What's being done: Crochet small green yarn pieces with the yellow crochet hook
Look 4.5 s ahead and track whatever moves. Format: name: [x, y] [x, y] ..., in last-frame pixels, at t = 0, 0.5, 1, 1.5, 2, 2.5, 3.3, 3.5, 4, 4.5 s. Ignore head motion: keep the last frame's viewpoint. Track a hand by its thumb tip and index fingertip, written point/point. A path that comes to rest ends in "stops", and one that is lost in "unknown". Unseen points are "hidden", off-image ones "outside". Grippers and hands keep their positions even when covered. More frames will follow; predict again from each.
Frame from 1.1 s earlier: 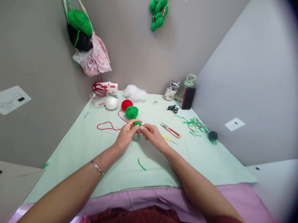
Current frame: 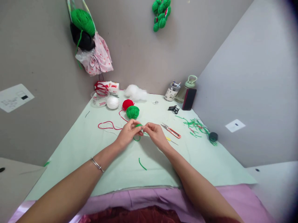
small green crochet piece: [138, 127] [135, 125] [138, 123] [131, 119] [130, 119] [138, 128] [123, 115] [123, 115] [122, 116] [139, 124]
yellow crochet hook: [168, 139] [168, 139] [168, 139] [165, 138] [163, 137] [160, 136] [176, 132] [175, 130] [174, 126] [172, 122]
left hand: [144, 127]/[139, 126] [139, 127]/[137, 123] [139, 126]/[138, 119] [133, 117]/[132, 116] [133, 116]/[132, 115] [142, 129]/[142, 125] [126, 114]/[124, 114] [125, 114]/[125, 113] [125, 112]/[124, 112] [142, 123]/[141, 122]
right hand: [141, 126]/[146, 133] [138, 131]/[140, 136] [140, 129]/[141, 134] [148, 127]/[144, 129] [163, 134]/[160, 134] [148, 124]/[142, 131] [168, 131]/[158, 138] [182, 143]/[171, 152] [181, 148]/[168, 162] [183, 110]/[168, 117]

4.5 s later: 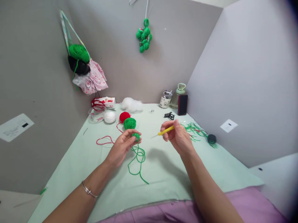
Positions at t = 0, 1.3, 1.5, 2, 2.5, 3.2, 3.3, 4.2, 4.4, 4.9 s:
small green crochet piece: [136, 137] [140, 142] [140, 142] [143, 145] [141, 146] [150, 138] [149, 140] [148, 139] [148, 139] [148, 142]
yellow crochet hook: [166, 131] [164, 132] [163, 132] [157, 134] [152, 146] [161, 135] [160, 136] [162, 139] [162, 139] [166, 135]
left hand: [138, 136]/[138, 134] [143, 140]/[143, 138] [143, 141]/[143, 139] [146, 141]/[144, 140] [143, 140]/[142, 141] [124, 127]/[121, 145] [117, 120]/[118, 136] [153, 143]/[152, 130] [153, 143]/[150, 132] [150, 144]/[145, 127]
right hand: [174, 118]/[162, 126] [162, 130]/[160, 131] [162, 131]/[160, 131] [158, 131]/[151, 134] [144, 145]/[137, 139] [152, 132]/[146, 130] [150, 134]/[144, 131] [151, 134]/[147, 131] [150, 135]/[146, 131] [157, 132]/[153, 129]

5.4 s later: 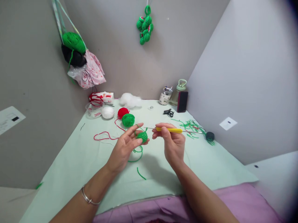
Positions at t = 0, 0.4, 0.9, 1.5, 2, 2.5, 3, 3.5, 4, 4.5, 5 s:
small green crochet piece: [142, 138] [144, 139] [144, 142] [144, 144] [143, 145] [141, 144] [141, 144] [141, 145] [144, 139] [142, 142] [146, 141]
yellow crochet hook: [169, 130] [168, 134] [167, 139] [170, 129] [171, 131] [169, 131] [168, 130] [165, 137] [160, 166] [174, 142] [168, 142]
left hand: [144, 138]/[143, 124] [146, 141]/[140, 120] [146, 147]/[136, 114] [146, 147]/[141, 118] [145, 148]/[143, 121] [142, 147]/[141, 121] [143, 148]/[143, 121] [142, 148]/[144, 124] [146, 140]/[140, 121] [144, 144]/[140, 122] [147, 144]/[143, 124]
right hand: [163, 126]/[156, 127] [153, 132]/[153, 130] [152, 139]/[147, 136] [162, 131]/[156, 135] [160, 135]/[152, 139] [158, 133]/[151, 137] [158, 134]/[151, 139] [152, 140]/[147, 144] [150, 146]/[141, 146] [159, 140]/[153, 140] [151, 138]/[147, 135]

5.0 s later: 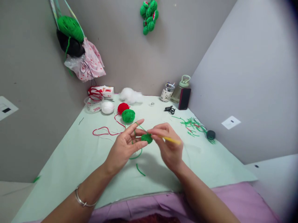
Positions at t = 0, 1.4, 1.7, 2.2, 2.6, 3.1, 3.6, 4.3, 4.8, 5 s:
small green crochet piece: [147, 138] [144, 142] [144, 144] [142, 144] [143, 139] [145, 142] [141, 143] [139, 142] [145, 139] [141, 139]
yellow crochet hook: [170, 140] [172, 126] [173, 127] [170, 133] [171, 158] [177, 156] [176, 132] [169, 129] [176, 141] [178, 129]
left hand: [149, 141]/[144, 120] [149, 147]/[148, 124] [149, 148]/[148, 126] [147, 149]/[149, 129] [149, 141]/[144, 123] [145, 141]/[149, 127] [144, 147]/[145, 123] [142, 145]/[145, 124] [143, 138]/[148, 125] [140, 137]/[147, 126]
right hand: [153, 135]/[148, 132] [163, 128]/[156, 135] [163, 131]/[155, 136] [157, 137]/[151, 143] [152, 143]/[145, 143] [156, 143]/[150, 140] [162, 133]/[157, 135] [161, 130]/[156, 133] [158, 136]/[152, 133] [166, 129]/[161, 131]

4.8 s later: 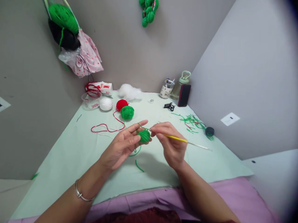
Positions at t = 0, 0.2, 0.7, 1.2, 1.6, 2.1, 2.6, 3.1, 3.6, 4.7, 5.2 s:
small green crochet piece: [144, 136] [140, 136] [143, 139] [142, 140] [144, 134] [137, 137] [146, 138] [141, 136] [138, 137] [143, 143] [142, 144]
yellow crochet hook: [175, 138] [177, 125] [171, 126] [173, 130] [159, 164] [176, 133] [165, 152] [174, 125] [172, 124] [168, 126] [170, 130]
left hand: [142, 135]/[147, 121] [139, 134]/[146, 123] [148, 144]/[147, 124] [146, 144]/[148, 127] [146, 136]/[144, 121] [142, 139]/[143, 121] [146, 137]/[148, 124] [140, 135]/[146, 124] [137, 132]/[147, 125] [148, 147]/[152, 132] [146, 148]/[150, 128]
right hand: [157, 132]/[151, 129] [166, 125]/[161, 127] [159, 129]/[152, 131] [159, 132]/[151, 136] [149, 143]/[139, 145] [161, 132]/[155, 131] [150, 137]/[143, 136] [163, 125]/[159, 127] [163, 123]/[160, 127] [159, 129]/[153, 132] [158, 135]/[150, 139]

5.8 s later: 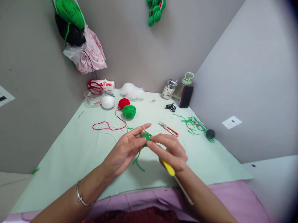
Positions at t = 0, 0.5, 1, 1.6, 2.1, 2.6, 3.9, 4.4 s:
small green crochet piece: [147, 138] [140, 141] [142, 140] [143, 140] [145, 140] [144, 140] [148, 140] [148, 145]
yellow crochet hook: [168, 167] [173, 131] [166, 132] [169, 142] [174, 137] [171, 130] [167, 130] [164, 131]
left hand: [149, 138]/[151, 125] [146, 144]/[148, 124] [148, 145]/[149, 122] [150, 144]/[147, 120] [145, 138]/[152, 125] [145, 140]/[152, 126] [145, 133]/[155, 127] [149, 135]/[159, 131]
right hand: [154, 147]/[145, 147] [160, 134]/[155, 135] [155, 135]/[151, 134] [151, 137]/[144, 136] [159, 135]/[154, 133] [159, 132]/[154, 133] [158, 131]/[152, 132] [156, 133]/[152, 134]

